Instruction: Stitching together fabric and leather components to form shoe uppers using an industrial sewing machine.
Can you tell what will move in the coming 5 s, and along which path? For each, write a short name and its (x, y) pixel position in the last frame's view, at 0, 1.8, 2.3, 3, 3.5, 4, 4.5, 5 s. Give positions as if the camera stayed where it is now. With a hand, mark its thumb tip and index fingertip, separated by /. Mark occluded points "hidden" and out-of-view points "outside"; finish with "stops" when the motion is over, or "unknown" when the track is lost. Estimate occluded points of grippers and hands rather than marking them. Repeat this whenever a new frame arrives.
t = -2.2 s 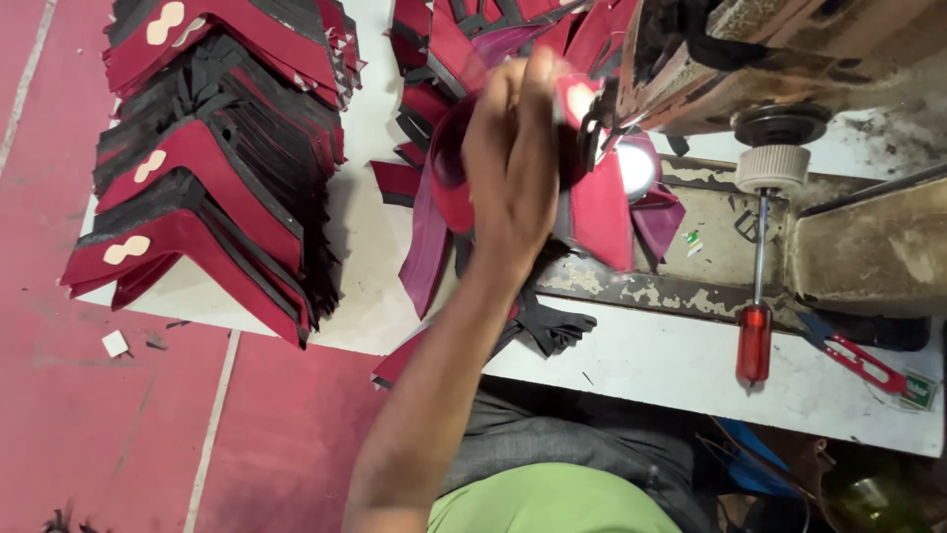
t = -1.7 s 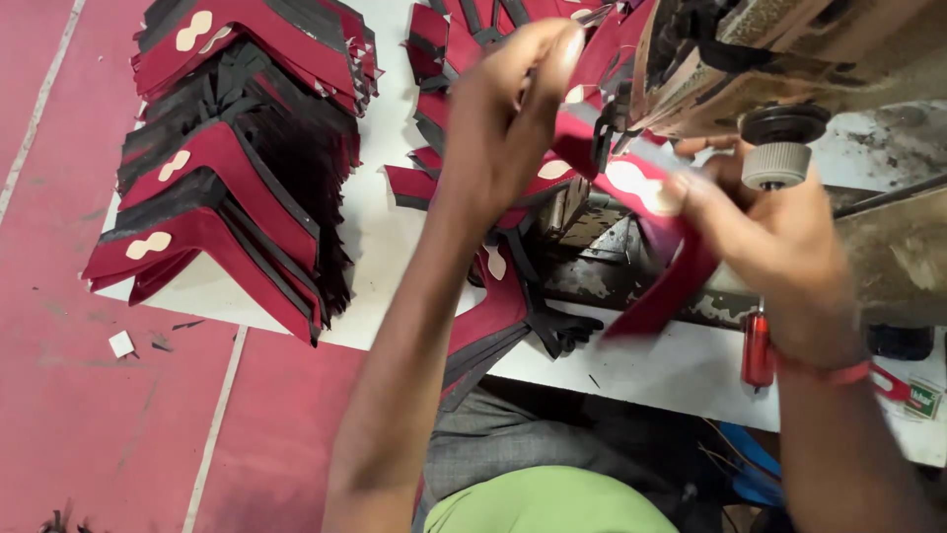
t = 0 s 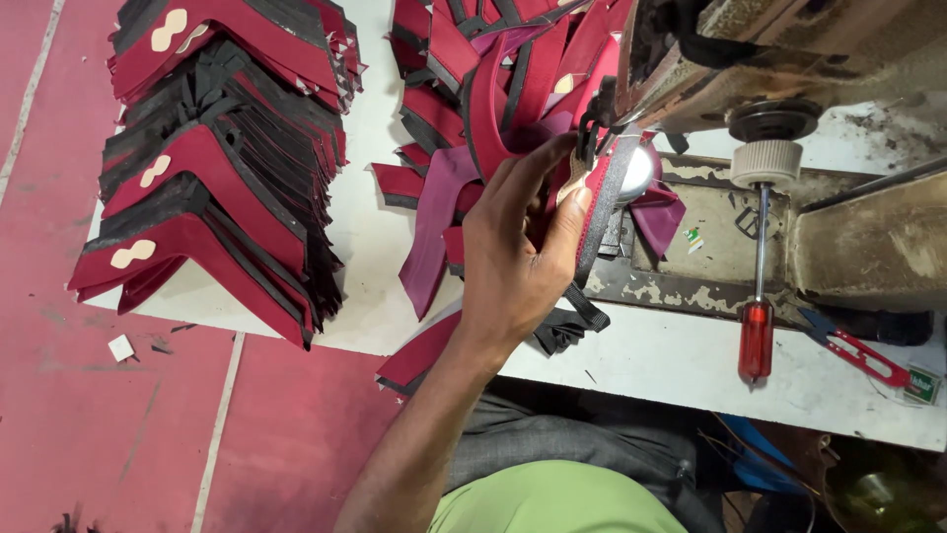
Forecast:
red shoe upper with black trim and cream patches: (592, 185) (472, 132) stops
red shoe upper with black trim and cream patches: (426, 349) (487, 304) (506, 337) (558, 236) (516, 222) (487, 222) (473, 223) (516, 229)
left hand: (584, 196)/(576, 142) (512, 298)/(498, 271) (561, 398)/(554, 370) (566, 193)/(555, 147) (547, 167)/(553, 120) (530, 198)/(546, 134) (512, 197)/(536, 150) (545, 201)/(541, 146)

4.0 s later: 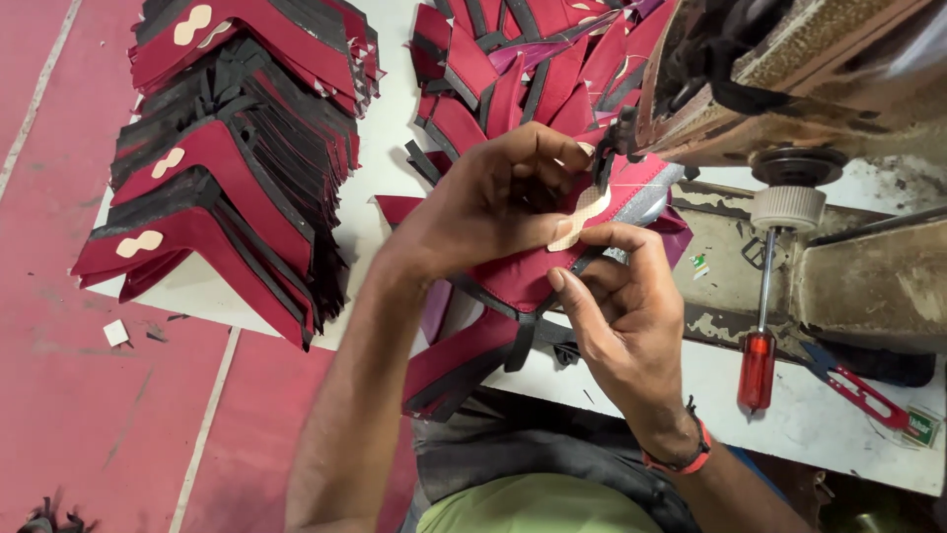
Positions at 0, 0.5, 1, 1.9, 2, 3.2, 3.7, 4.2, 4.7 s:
red shoe upper with black trim and cream patches: (536, 266) (527, 263) (573, 277) (539, 232) (538, 229) (593, 230) (604, 229) (624, 200) (599, 197)
left hand: (561, 231)/(582, 171) (543, 228)/(571, 186) (575, 234)/(575, 181) (580, 201)/(631, 141) (579, 199)/(627, 134) (569, 195)/(556, 116) (579, 190)/(565, 109) (590, 137)/(598, 122) (550, 222)/(568, 162)
right hand: (556, 282)/(581, 239) (546, 278)/(575, 232) (607, 297)/(608, 239) (551, 267)/(554, 250) (560, 264)/(560, 245) (637, 272)/(631, 222) unknown

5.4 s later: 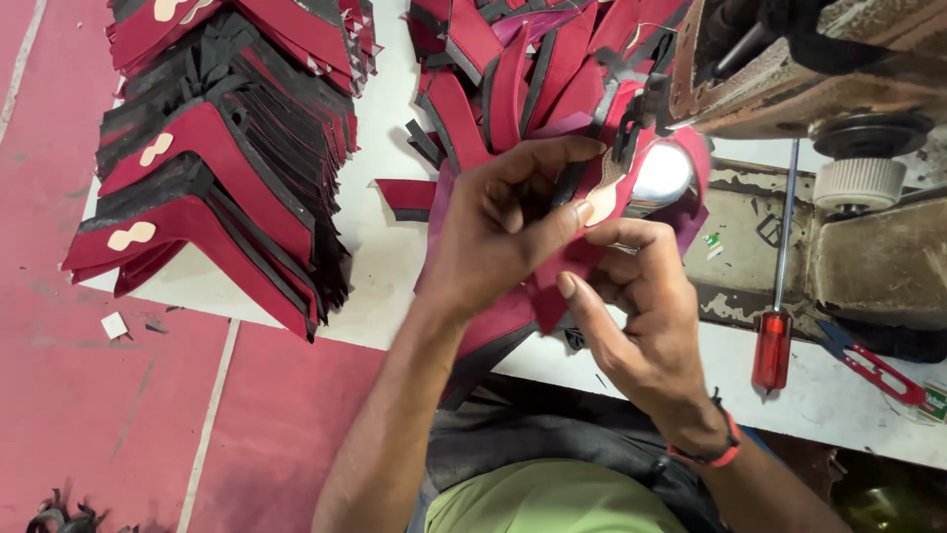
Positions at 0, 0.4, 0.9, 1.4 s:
red shoe upper with black trim and cream patches: (614, 185) (627, 217) (614, 209) (592, 207)
left hand: (584, 218)/(593, 156) (621, 215)/(612, 147) (600, 194)/(629, 135) (605, 183)/(645, 89)
right hand: (566, 292)/(591, 241) (653, 295)/(656, 253) (595, 287)/(597, 265) (565, 264)/(572, 249)

